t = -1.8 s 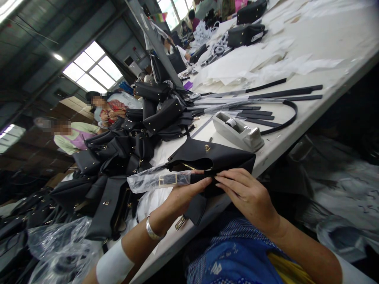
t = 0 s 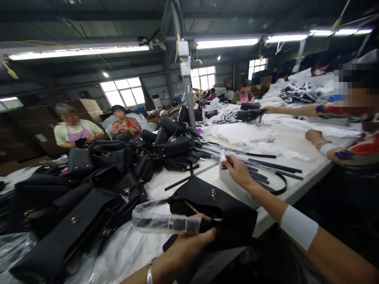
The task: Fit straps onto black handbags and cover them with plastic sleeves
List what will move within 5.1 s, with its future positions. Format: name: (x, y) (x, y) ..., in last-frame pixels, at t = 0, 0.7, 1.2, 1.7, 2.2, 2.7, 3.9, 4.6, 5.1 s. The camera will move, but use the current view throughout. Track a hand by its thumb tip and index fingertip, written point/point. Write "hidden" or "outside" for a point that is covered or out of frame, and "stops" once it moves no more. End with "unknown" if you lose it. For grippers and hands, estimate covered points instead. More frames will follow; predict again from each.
black handbag with plastic-wrapped strap: (216, 209) (204, 209) (210, 210) (209, 211) (207, 208) (205, 214) (197, 212) (195, 210) (195, 209)
white T-handle tool: (223, 159) (252, 253) outside outside outside outside (249, 263) (237, 258) (238, 254)
left hand: (216, 230)/(213, 225) (213, 230)/(211, 223) (214, 230)/(211, 221) (213, 231)/(212, 224) (213, 231)/(212, 222) (212, 232)/(212, 226) (211, 237)/(211, 228) (213, 239)/(213, 231) (214, 240)/(217, 234)
right hand: (221, 161)/(219, 159) (246, 257)/(240, 247) outside outside outside/(284, 242) outside/(260, 259) (235, 257)/(235, 265) (223, 256)/(224, 263) (222, 249)/(225, 256)

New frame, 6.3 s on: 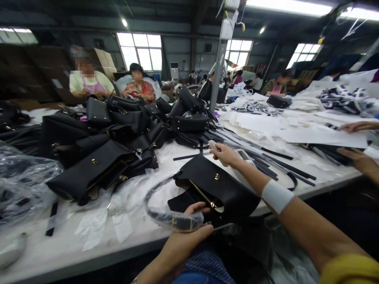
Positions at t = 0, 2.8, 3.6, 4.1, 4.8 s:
black handbag with plastic-wrapped strap: (216, 189) hidden (183, 168) (195, 168) (202, 173)
small clear plastic sleeve: hidden (155, 199) (162, 192) (168, 178) (187, 187)
left hand: (213, 225)/(206, 204) (152, 190)/(159, 189) (162, 185)/(165, 187) (167, 153)/(168, 154) (229, 195)/(228, 194)

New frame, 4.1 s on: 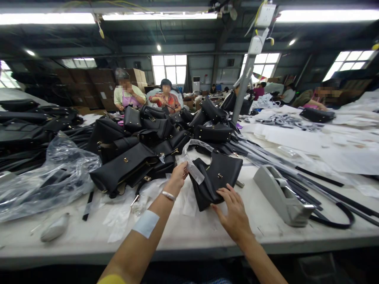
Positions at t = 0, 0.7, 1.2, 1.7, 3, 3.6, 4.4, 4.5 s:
black handbag with plastic-wrapped strap: (218, 178) (228, 184) (226, 184) (247, 200) (235, 209) (235, 205) stops
small clear plastic sleeve: (188, 185) (210, 197) (239, 214) (268, 268) (192, 273) (195, 276) (211, 252) (215, 244)
left hand: (189, 160)/(190, 161) (262, 215)/(259, 215) (239, 201)/(241, 205) (264, 242)/(270, 248) (203, 255)/(198, 260) (198, 277)/(197, 274) (216, 239)/(219, 242) (218, 232)/(220, 234)
right hand: (214, 204)/(216, 193) (204, 155)/(204, 139) (238, 161)/(235, 160) unknown

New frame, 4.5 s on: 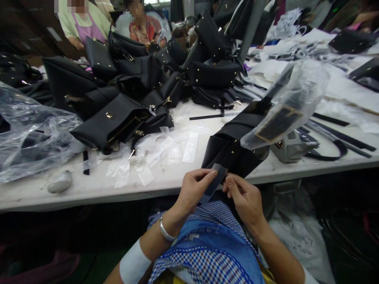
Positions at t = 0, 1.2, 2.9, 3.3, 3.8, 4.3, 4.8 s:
black handbag with plastic-wrapped strap: (238, 146) (232, 143) (234, 150) (234, 148) (232, 148) (231, 151) (233, 147)
small clear plastic sleeve: (214, 181) (222, 168) stops
piece of clear tape: hidden hidden hidden (313, 148) (306, 150) (305, 154) (274, 178)
left hand: (217, 172)/(219, 174) (218, 180)/(225, 171) (225, 176)/(223, 175) (223, 177)/(221, 175) stops
right hand: (227, 178)/(221, 181) (226, 166)/(227, 181) (323, 124)/(310, 132) (318, 146)/(318, 150) (313, 150)/(314, 152) (312, 150)/(308, 153) (278, 178)/(273, 177)

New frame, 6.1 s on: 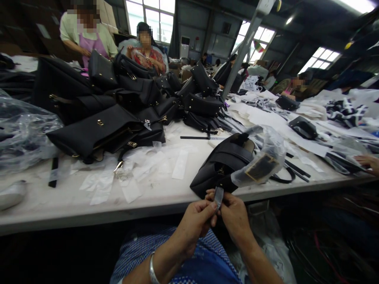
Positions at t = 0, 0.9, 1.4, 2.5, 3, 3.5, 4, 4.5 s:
black handbag with plastic-wrapped strap: (224, 167) (224, 167) (222, 168) (221, 154) (226, 158) (231, 153) stops
left hand: (218, 199)/(217, 214) (215, 195)/(212, 213) (218, 195)/(219, 205) (202, 179)/(200, 169) (213, 184)/(211, 180) (186, 160)/(181, 155) (173, 151)/(173, 147) (160, 157)/(159, 141)
right hand: (212, 197)/(207, 193) (215, 192)/(207, 189) (298, 156)/(265, 147) (257, 75)/(257, 82) (254, 148)/(253, 147) (214, 175)/(211, 182) (215, 175)/(210, 183) (214, 172)/(204, 172)

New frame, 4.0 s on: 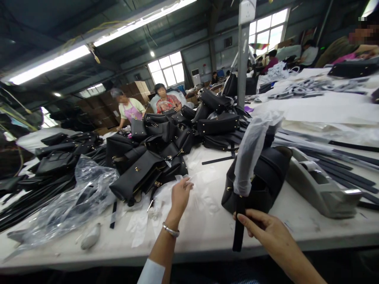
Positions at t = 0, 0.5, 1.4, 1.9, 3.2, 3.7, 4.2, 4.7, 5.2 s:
black handbag with plastic-wrapped strap: (258, 181) (252, 182) (249, 186) (245, 189) (250, 186) (254, 183) (249, 181) (248, 184) (249, 184)
small clear plastic sleeve: hidden (181, 185) (213, 231) (205, 247) (225, 222) (230, 214) (233, 208) (234, 208) (231, 221)
left hand: (192, 184)/(192, 180) (180, 194)/(178, 177) (218, 225)/(221, 228) (212, 251)/(212, 248) (227, 208)/(233, 209) (230, 198)/(233, 195) (230, 209)/(232, 206) (234, 225)/(241, 211) (229, 218)/(234, 220)
right hand: (237, 215)/(238, 225) (231, 214)/(225, 210) (229, 218)/(225, 217) (236, 213)/(235, 210) (242, 210)/(237, 223) (236, 203)/(238, 208) (235, 199)/(241, 215) (233, 205)/(239, 218) (233, 204)/(235, 215)

